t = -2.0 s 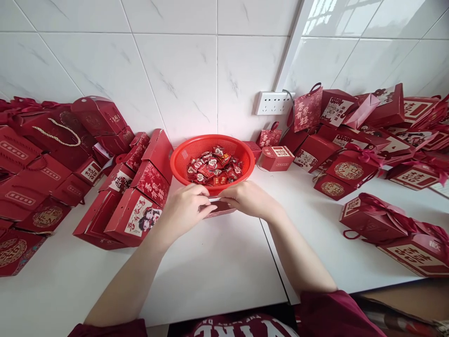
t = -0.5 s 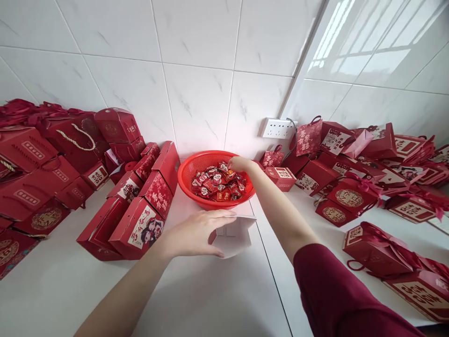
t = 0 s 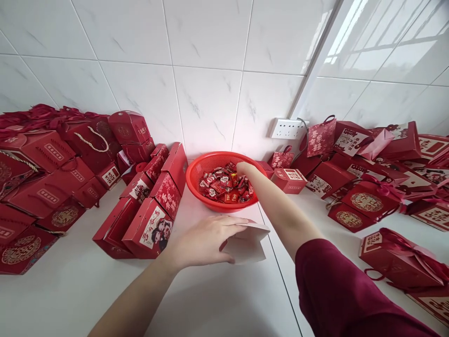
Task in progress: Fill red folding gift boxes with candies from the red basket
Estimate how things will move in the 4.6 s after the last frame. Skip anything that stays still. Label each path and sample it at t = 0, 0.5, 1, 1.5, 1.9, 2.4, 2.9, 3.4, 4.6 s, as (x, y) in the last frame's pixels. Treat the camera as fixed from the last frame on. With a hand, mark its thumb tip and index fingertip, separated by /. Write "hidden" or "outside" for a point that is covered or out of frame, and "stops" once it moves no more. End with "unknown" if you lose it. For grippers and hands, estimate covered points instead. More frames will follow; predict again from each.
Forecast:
red floral folding gift box: (246, 242) (239, 236) (238, 232) stops
red and gold candy packet: (236, 178) (248, 178) (250, 187) (238, 196) (239, 200) (242, 193) (230, 187) (224, 186) (236, 192)
left hand: (238, 261)/(257, 227) (237, 219)/(234, 218) (241, 192)/(227, 204) (230, 185)/(222, 199) (227, 186)/(223, 199) (239, 200)/(235, 206) (228, 192)/(223, 203) (223, 187)/(218, 200) (238, 209)/(237, 216)
right hand: (231, 171)/(233, 170) (248, 181)/(248, 173) (251, 200)/(254, 193) (237, 207)/(242, 224) (238, 208)/(248, 230) (239, 207)/(250, 222) (244, 202)/(243, 217) (243, 198)/(244, 213) (244, 202)/(240, 215)

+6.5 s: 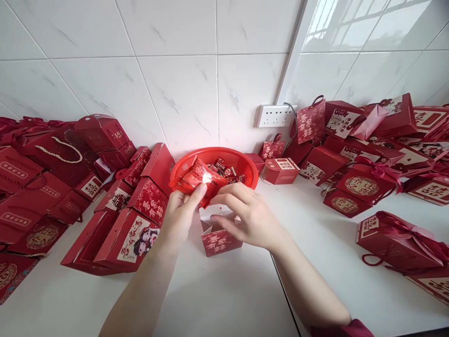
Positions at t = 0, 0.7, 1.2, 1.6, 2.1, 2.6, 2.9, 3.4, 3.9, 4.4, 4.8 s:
red and gold candy packet: (199, 180) (209, 196) (211, 201) (207, 202) (220, 209) (220, 197) (217, 196) (217, 194) (220, 187) (220, 186) (215, 190)
left hand: (205, 186)/(209, 188) (212, 198)/(221, 192) (212, 206)/(223, 198) (211, 222)/(217, 207) (216, 210)/(219, 205) (212, 199)/(217, 195) (221, 208)/(221, 203) (220, 204)/(223, 192) (219, 205)/(220, 194) (219, 204)/(220, 202) (218, 206)/(220, 207)
right hand: (218, 209)/(217, 205) (221, 200)/(225, 216) (221, 204)/(221, 220) (217, 204)/(228, 215) (226, 194)/(228, 199) (224, 193)/(220, 196) (220, 197)/(221, 199) (220, 197)/(220, 196) (221, 198)/(224, 200) (220, 197)/(223, 199) (219, 198)/(221, 204)

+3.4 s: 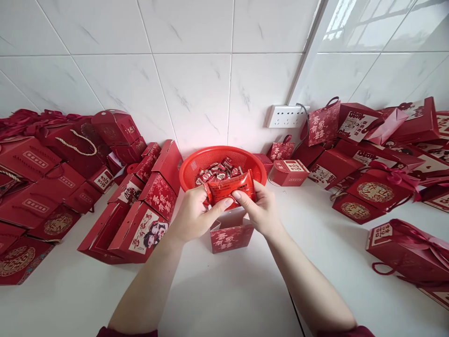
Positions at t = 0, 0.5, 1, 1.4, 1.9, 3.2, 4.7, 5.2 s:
left hand: (232, 200)/(235, 188) (231, 201)/(231, 191) (231, 200)/(231, 198) (231, 201)/(231, 202) (232, 199)/(232, 196) (224, 195)/(218, 206) (231, 207)/(228, 192) (231, 210)/(229, 203)
right hand: (232, 192)/(232, 192) (234, 194)/(236, 196) (233, 192)/(234, 196) (231, 194)/(232, 200) (234, 191)/(237, 201) (252, 175)/(235, 184) (233, 199)/(231, 186) (232, 203)/(229, 200)

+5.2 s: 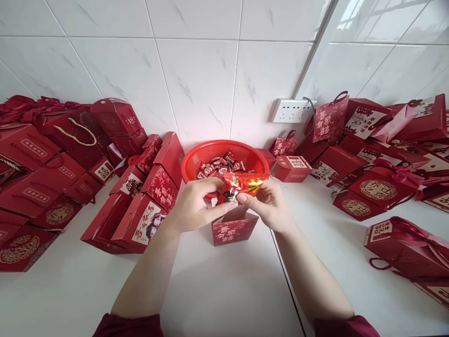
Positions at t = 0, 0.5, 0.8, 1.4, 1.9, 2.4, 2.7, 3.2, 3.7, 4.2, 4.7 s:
red and gold candy packet: (242, 185) (241, 188) (241, 184) (205, 160) (188, 160) (192, 166) (231, 182) (226, 233) (234, 235) (233, 221) (238, 224)
left hand: (236, 203)/(233, 196) (235, 205)/(229, 201) (229, 197)/(228, 196) (194, 159)/(198, 176) (179, 156)/(180, 177) (181, 159)/(177, 184) (215, 183)/(206, 201) (233, 257)/(222, 235) (229, 235)/(228, 237) (229, 221)/(223, 222) (238, 227)/(235, 212)
right hand: (237, 196)/(234, 193) (238, 198)/(233, 192) (237, 198)/(232, 188) (248, 183)/(245, 186) (270, 170)/(267, 174) (270, 171)/(267, 174) (241, 201)/(238, 203) (231, 248)/(239, 238) (240, 240)/(245, 239) (240, 220)/(247, 227) (240, 219)/(245, 224)

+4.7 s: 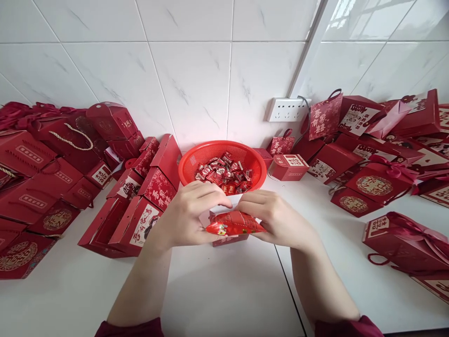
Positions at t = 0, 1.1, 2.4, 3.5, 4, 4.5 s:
red and gold candy packet: (234, 225) (231, 213) stops
left hand: (234, 227)/(231, 212) (241, 227)/(223, 215) (224, 230)/(222, 222) (226, 224)/(215, 222) (228, 219)/(219, 222) (226, 220)/(219, 224)
right hand: (236, 220)/(241, 224) (239, 215)/(244, 215) (241, 217)/(249, 222) (246, 217)/(252, 224) (246, 213)/(248, 218) (246, 213)/(243, 216)

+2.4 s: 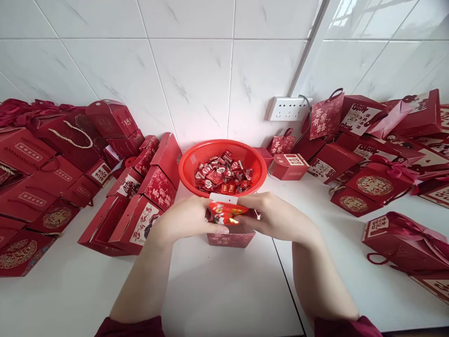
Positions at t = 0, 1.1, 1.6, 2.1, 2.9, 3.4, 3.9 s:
left hand: (224, 229)/(222, 221) (226, 223)/(215, 221) (228, 218)/(218, 221) (226, 219)/(219, 223) (224, 211)/(218, 211) (226, 211)/(222, 212) (219, 215)/(212, 218)
right hand: (241, 216)/(248, 221) (246, 216)/(251, 223) (246, 212)/(248, 217) (246, 212)/(243, 215) (253, 203)/(246, 210) (248, 213)/(245, 207) (247, 208)/(245, 209)

